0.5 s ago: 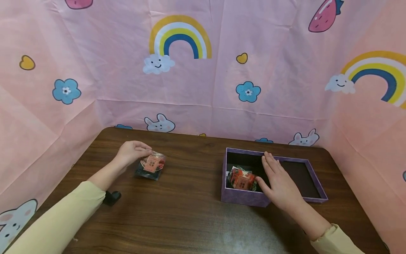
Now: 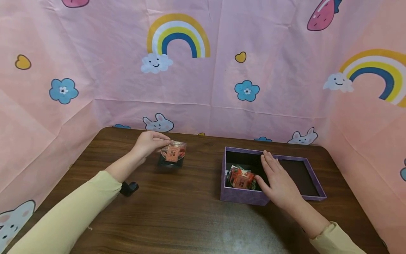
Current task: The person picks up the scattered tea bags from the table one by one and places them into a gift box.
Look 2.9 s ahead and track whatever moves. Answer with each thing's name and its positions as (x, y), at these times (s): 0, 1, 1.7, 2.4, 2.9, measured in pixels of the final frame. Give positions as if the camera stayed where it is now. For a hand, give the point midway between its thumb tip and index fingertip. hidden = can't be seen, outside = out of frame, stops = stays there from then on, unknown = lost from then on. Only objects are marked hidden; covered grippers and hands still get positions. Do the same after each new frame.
tea bag in clear wrapper with orange label: (172, 154) (233, 150) (242, 170) (241, 180) (240, 180)
left hand: (164, 141) (222, 137) (233, 156) (233, 164) (232, 162)

